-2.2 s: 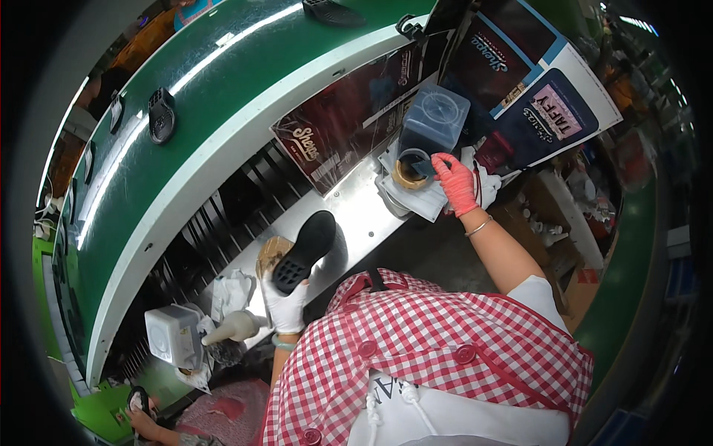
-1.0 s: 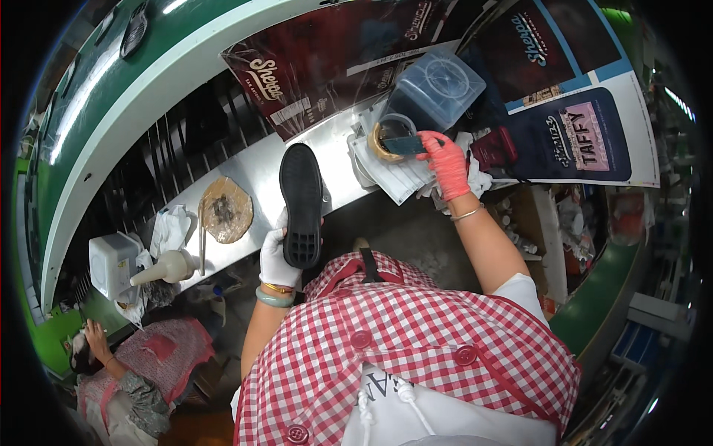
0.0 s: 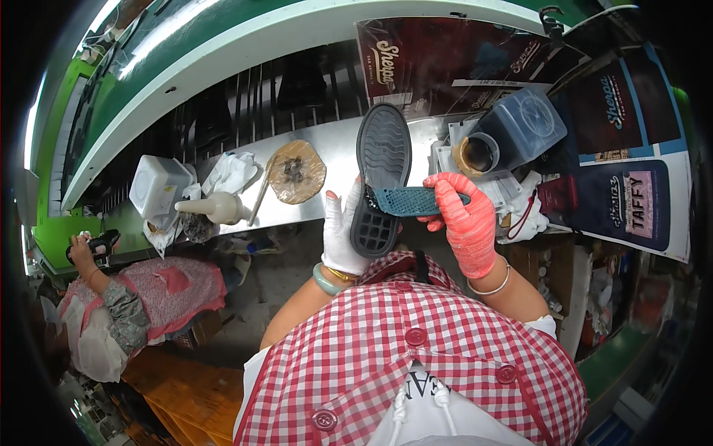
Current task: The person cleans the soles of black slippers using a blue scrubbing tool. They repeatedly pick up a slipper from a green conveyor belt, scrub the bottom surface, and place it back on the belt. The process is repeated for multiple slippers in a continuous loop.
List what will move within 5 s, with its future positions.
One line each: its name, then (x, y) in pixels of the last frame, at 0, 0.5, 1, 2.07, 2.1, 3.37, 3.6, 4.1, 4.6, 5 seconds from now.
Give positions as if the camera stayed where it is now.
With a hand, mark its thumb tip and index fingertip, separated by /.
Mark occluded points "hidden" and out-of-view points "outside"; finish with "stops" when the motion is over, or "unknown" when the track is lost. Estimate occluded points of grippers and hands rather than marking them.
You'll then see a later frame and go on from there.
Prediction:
blue scrubbing tool: (414, 201) (404, 225) (405, 237) (415, 242) (419, 242) (466, 170) (423, 187) (422, 181) (441, 136) (412, 205)
black slipper sole: (381, 181) (379, 176) (402, 204) (400, 245) (401, 243) (378, 178) (382, 170) (389, 175) (394, 186) (385, 178)
left hand: (322, 193)/(369, 172) (324, 188)/(371, 165) (344, 186)/(401, 189) (363, 184)/(402, 226) (364, 184)/(402, 224) (348, 193)/(384, 192) (347, 193)/(390, 186) (356, 211)/(399, 193) (362, 231)/(403, 210) (345, 210)/(397, 198)
right hand: (442, 183)/(427, 183) (427, 210)/(416, 207) (424, 210)/(414, 216) (437, 219)/(428, 222) (442, 219)/(432, 222) (500, 160)/(487, 160) (460, 170)/(442, 168) (453, 171)/(440, 163) (473, 128)/(456, 127) (443, 185)/(427, 189)

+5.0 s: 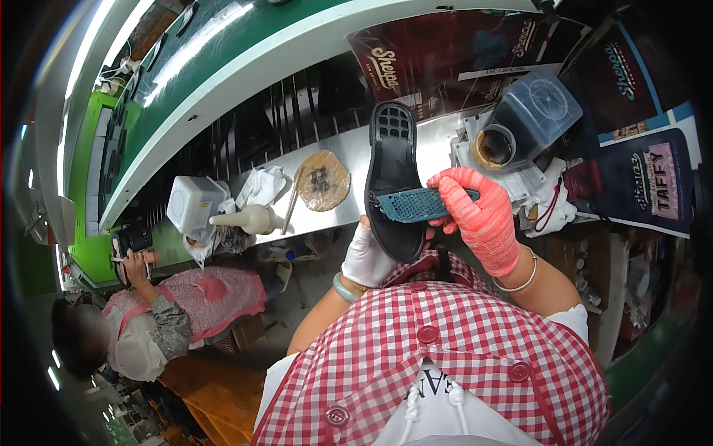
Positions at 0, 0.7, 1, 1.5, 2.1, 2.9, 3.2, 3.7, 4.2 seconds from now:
blue scrubbing tool: (417, 204) (402, 237) (401, 241) (418, 234) (442, 223) (447, 164) (476, 130) (491, 113) (483, 125)
black slipper sole: (394, 181) (415, 217) (409, 236) (413, 239) (409, 239) (399, 191) (377, 176) (265, 153) (196, 54)
left hand: (357, 214)/(411, 198) (374, 204)/(414, 209) (379, 211)/(411, 218) (379, 211)/(405, 218) (369, 197)/(400, 222) (356, 188)/(394, 190) (344, 205)/(367, 192) (208, 206)/(243, 173) (154, 116)/(162, 111)
right hand: (444, 182)/(431, 187) (414, 209)/(409, 215) (406, 218)/(403, 219) (425, 213)/(420, 218) (454, 204)/(450, 206) (474, 147)/(468, 146) (512, 120)/(496, 116) (520, 110)/(506, 105) (511, 128)/(504, 121)

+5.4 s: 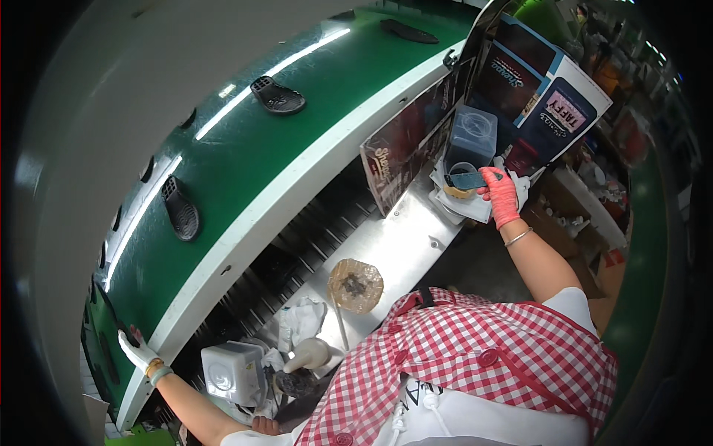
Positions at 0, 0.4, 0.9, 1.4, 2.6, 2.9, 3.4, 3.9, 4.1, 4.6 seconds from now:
blue scrubbing tool: (468, 180) (468, 179) (465, 180) (468, 189) (469, 233) (477, 233) (477, 237) (473, 245) (474, 243) (483, 235)
black slipper sole: (114, 316) (341, 273) (425, 239) (423, 242) (433, 218) (450, 220) (472, 246) (477, 249) (474, 251) (465, 250)
left hand: (120, 331)/(124, 324) (351, 316)/(339, 291) (412, 260)/(423, 249) (405, 259)/(416, 246) (403, 245)/(422, 220) (411, 239)/(439, 219) (429, 228)/(467, 229) (439, 231)/(464, 236) (429, 229)/(460, 240) (423, 229)/(455, 242)
right hand: (486, 169)/(483, 170) (475, 172)/(473, 171) (474, 173)/(471, 173) (481, 172)/(476, 177) (475, 216)/(468, 219) (481, 212)/(474, 219) (473, 216)/(469, 226) (467, 228)/(463, 237) (471, 225)/(466, 233) (487, 210)/(484, 218)

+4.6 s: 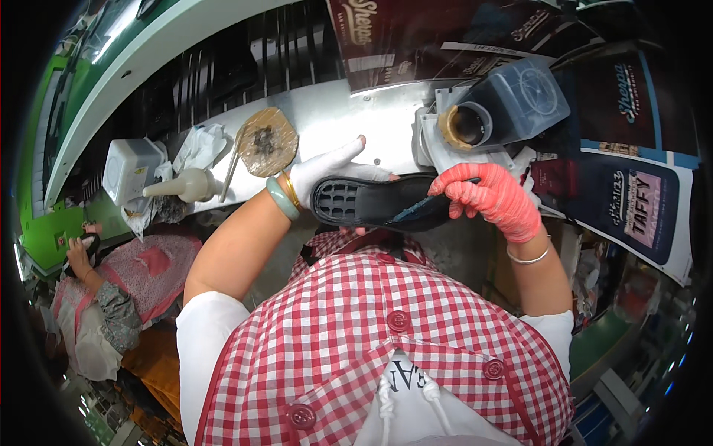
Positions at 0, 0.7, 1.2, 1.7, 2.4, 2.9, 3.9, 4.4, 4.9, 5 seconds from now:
blue scrubbing tool: (417, 207) (473, 132) (446, 151) (402, 166) (433, 100) (395, 178) (377, 207) (394, 217) (415, 220) (422, 221)
black slipper sole: (384, 203) (327, 170) (355, 144) (360, 131) (357, 149) (355, 137) (359, 200) (365, 214) stops
left hand: (357, 134)/(393, 182) (289, 178)/(326, 175) (319, 158)/(360, 156) (328, 168)/(374, 151) (335, 210)/(379, 178) (320, 174)/(371, 159) (349, 167)/(385, 180) (344, 171)/(375, 192) (333, 172)/(365, 200) (333, 170)/(365, 199)
right hand: (451, 185)/(440, 190) (491, 129)/(487, 127) (488, 137)/(472, 137) (440, 151)/(422, 147) (476, 93)/(455, 89) (432, 159)/(413, 162) (387, 183)/(377, 184) (403, 193)/(392, 194) (430, 197)/(418, 198) (440, 199)/(428, 200)

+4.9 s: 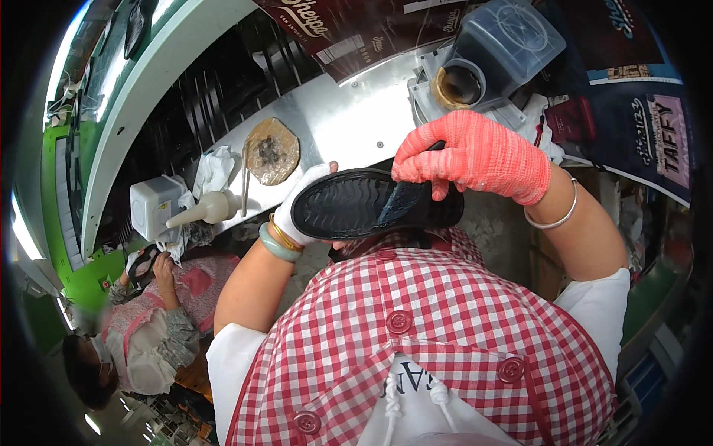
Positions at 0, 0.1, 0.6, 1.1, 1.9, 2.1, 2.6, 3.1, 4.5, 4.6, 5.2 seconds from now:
blue scrubbing tool: (401, 201) (409, 201) (430, 145) (467, 100) (447, 59) (432, 77) (410, 104) (432, 122) (469, 90) (471, 90) (441, 112)
black slipper sole: (373, 204) (373, 205) (375, 171) (361, 150) (82, 121) (102, 92) stops
black slipper sole: hidden hidden hidden hidden (57, 213) (57, 213) (76, 177) (78, 176) (346, 150) (348, 149) (335, 138)
left hand: (325, 167)/(363, 187) (325, 165)/(364, 186) (327, 146)/(378, 149) (313, 177)/(348, 147) (61, 179)/(74, 142) (77, 153)/(89, 142) (88, 183)/(81, 196) (83, 183)/(77, 190) (334, 183)/(343, 154) (337, 181)/(347, 151) (301, 156)/(344, 145)
right hand: (409, 173)/(402, 176) (421, 173)/(414, 176) (460, 119)/(448, 118) (516, 72)/(500, 69) (491, 55)/(473, 52) (470, 69)/(455, 65) (459, 109)/(450, 104) (481, 128)/(470, 123) (488, 86)/(487, 83) (489, 86)/(487, 83) (480, 94)/(466, 95)

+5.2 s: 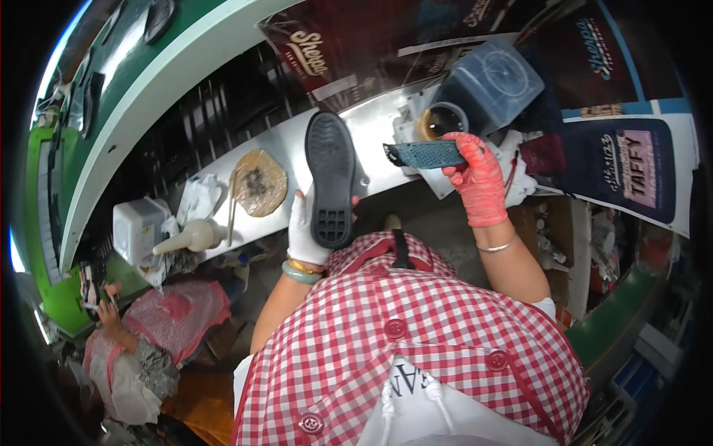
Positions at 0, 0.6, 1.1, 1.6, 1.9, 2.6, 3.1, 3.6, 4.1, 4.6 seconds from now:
blue scrubbing tool: (427, 154) (361, 182) (364, 215) (364, 229) (359, 237) (367, 239) (463, 139) (450, 131) (385, 183) (367, 184)
black slipper sole: (331, 178) (323, 176) (324, 168) (354, 198) (359, 236) (374, 243) (314, 164) (336, 206) (333, 174) (335, 179)
left hand: (292, 192)/(333, 182) (271, 195)/(333, 170) (276, 183)/(329, 152) (300, 180)/(359, 174) (318, 176)/(379, 188) (334, 176)/(382, 216) (296, 185)/(312, 155) (303, 217)/(334, 210) (295, 193)/(342, 177) (305, 219)/(352, 177)
right hand: (463, 138)/(449, 138) (392, 156)/(377, 158) (387, 196)/(374, 194) (383, 197)/(374, 201) (363, 203)/(363, 209) (379, 208)/(375, 215) (501, 125)/(489, 124) (465, 125)/(463, 122) (424, 154)/(405, 157) (408, 167)/(390, 159)

